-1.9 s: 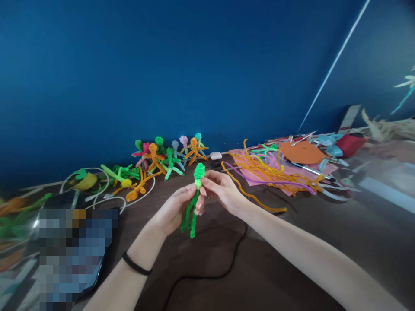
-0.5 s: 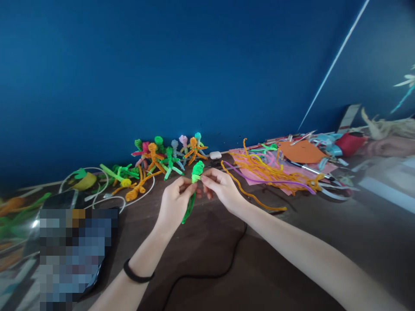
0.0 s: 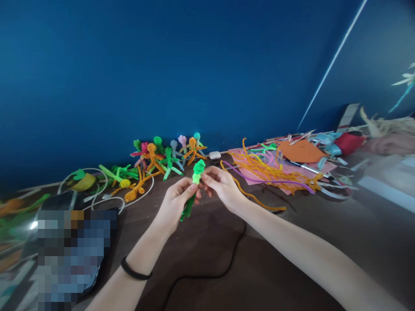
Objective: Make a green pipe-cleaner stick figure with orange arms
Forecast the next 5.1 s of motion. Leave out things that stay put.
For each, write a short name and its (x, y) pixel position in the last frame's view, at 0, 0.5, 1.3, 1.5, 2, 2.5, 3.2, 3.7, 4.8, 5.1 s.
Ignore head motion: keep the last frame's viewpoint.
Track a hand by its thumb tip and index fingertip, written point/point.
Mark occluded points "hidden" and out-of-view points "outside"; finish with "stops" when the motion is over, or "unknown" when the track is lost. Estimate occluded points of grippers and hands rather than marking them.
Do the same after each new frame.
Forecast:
green pipe-cleaner stick figure: (194, 188) (195, 188) (195, 184) (195, 186) (194, 192) (193, 193) (192, 194) (191, 195) (191, 196) (193, 201)
left hand: (199, 185)/(199, 191) (200, 188)/(201, 196) (199, 184)/(202, 193) (200, 184)/(203, 193) (201, 186)/(202, 194) (196, 184)/(200, 193) (197, 182)/(196, 195) (197, 183)/(196, 195) (199, 184)/(199, 194) (203, 190)/(201, 200)

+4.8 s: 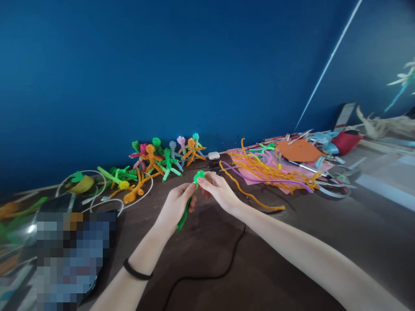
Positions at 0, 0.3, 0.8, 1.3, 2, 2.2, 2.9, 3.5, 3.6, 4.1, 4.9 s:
green pipe-cleaner stick figure: (191, 197) (192, 202) (192, 199) (191, 201) (186, 194) (191, 196) (198, 191) (200, 187) (200, 187) (201, 184) (205, 177)
left hand: (198, 185)/(199, 195) (203, 190)/(201, 201) (200, 196)/(197, 205) (197, 195)/(196, 202) (183, 181)/(191, 183) (187, 182)/(191, 184) (201, 194)/(199, 203) (205, 194)/(204, 204) (205, 194)/(204, 205) (202, 193)/(204, 202) (206, 197)/(211, 200)
right hand: (198, 181)/(197, 183) (197, 181)/(199, 187) (197, 184)/(200, 188) (194, 185)/(196, 188) (194, 191)/(192, 194) (193, 192)/(192, 197) (198, 186)/(194, 191) (201, 183)/(195, 186) (201, 183)/(194, 186) (204, 178)/(200, 181) (206, 172)/(200, 173)

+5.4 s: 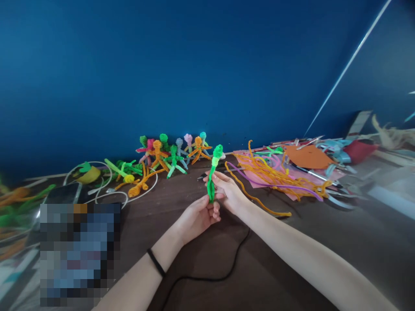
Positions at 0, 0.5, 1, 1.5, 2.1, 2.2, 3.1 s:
green pipe-cleaner stick figure: (212, 174) (213, 172) (215, 174) (201, 196) (193, 195) (190, 194) (183, 202)
left hand: (211, 196)/(222, 198) (211, 197)/(218, 199) (207, 199)/(209, 194) (189, 189)/(187, 187) (195, 192)/(188, 187) (191, 191)/(187, 187) (179, 193)/(183, 189)
right hand: (212, 176)/(207, 174) (214, 174)/(209, 172) (215, 172)/(212, 174) (199, 194)/(206, 199) (201, 199)/(194, 196) (201, 199)/(194, 196) (253, 183)/(250, 182)

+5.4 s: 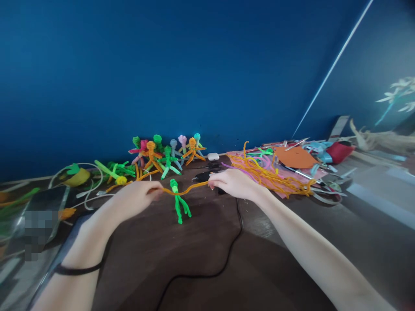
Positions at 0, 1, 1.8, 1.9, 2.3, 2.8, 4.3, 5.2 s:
long orange pipe cleaner: (165, 190) (164, 204) (143, 187) (142, 187) (131, 180) (127, 178) (125, 174) (145, 187)
black-handled scissors: hidden hidden hidden hidden hidden (211, 165) (180, 177) (168, 183)
left hand: (164, 191)/(164, 195) (183, 205)/(179, 213) (162, 185)/(160, 193) (162, 185)/(160, 192) (152, 176)/(149, 182) (149, 175)/(147, 180) (146, 173)/(149, 173) (168, 183)/(171, 188)
right hand: (213, 182)/(213, 190) (208, 200)/(210, 206) (213, 186)/(217, 182) (214, 185)/(214, 183) (214, 181)/(212, 183) (218, 169)/(214, 169) (188, 194)/(190, 185) (169, 196)/(179, 190)

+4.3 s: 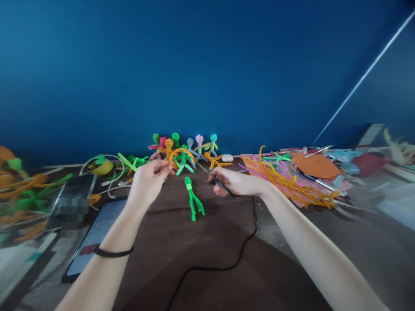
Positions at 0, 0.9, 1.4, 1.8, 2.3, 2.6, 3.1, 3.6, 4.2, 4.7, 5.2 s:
long orange pipe cleaner: (167, 168) (186, 181) (168, 191) (165, 187) (154, 186) (154, 191) (161, 190) stops
short orange pipe-cleaner piece: hidden hidden (213, 171) (208, 183) (203, 195) (203, 195) (203, 195) (203, 195) (208, 183) (201, 194) (202, 201)
black-handled scissors: (210, 175) (202, 179) (202, 181) (204, 181) (228, 180) (246, 172) stops
left hand: (173, 168)/(173, 168) (192, 179)/(194, 184) (194, 180)/(196, 183) (193, 179)/(195, 182) (178, 179)/(182, 180) (175, 186)/(178, 174) (175, 188)/(175, 181) (177, 190)/(175, 180) (192, 177)/(197, 171) (202, 192)/(201, 201) (205, 200)/(204, 209)
right hand: (211, 192)/(211, 183) (195, 191)/(202, 187) (200, 196)/(204, 193) (200, 191)/(205, 193) (221, 188)/(223, 179) (243, 176)/(247, 163) (246, 173)/(248, 170) (210, 195)/(212, 196) (211, 187)/(215, 190) (212, 195)/(215, 195) (208, 196)/(211, 201)

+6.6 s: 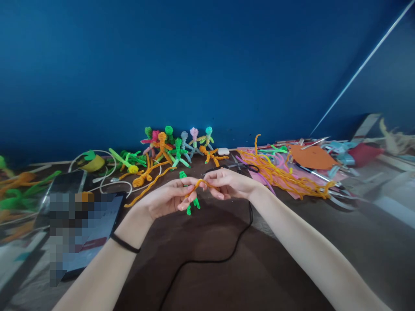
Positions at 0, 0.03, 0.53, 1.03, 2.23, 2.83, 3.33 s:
green pipe-cleaner stick figure: (189, 193) (189, 193) (189, 193) (189, 193) hidden (172, 176) (178, 177)
short orange pipe-cleaner piece: (200, 181) (200, 181) (199, 182) (199, 181) (205, 196) stops
black hot glue gun: (220, 172) (220, 172) (220, 172) (220, 172) (219, 174) (214, 164) (208, 169)
left hand: (194, 188)/(201, 187) (194, 188)/(201, 187) (192, 187)/(192, 191) (193, 186)/(191, 190) unknown
right hand: (205, 182)/(206, 189) (205, 182)/(206, 189) (207, 181)/(208, 191) (204, 176)/(219, 188) (222, 174)/(231, 173) (216, 172)/(214, 170) (208, 183)/(203, 176)

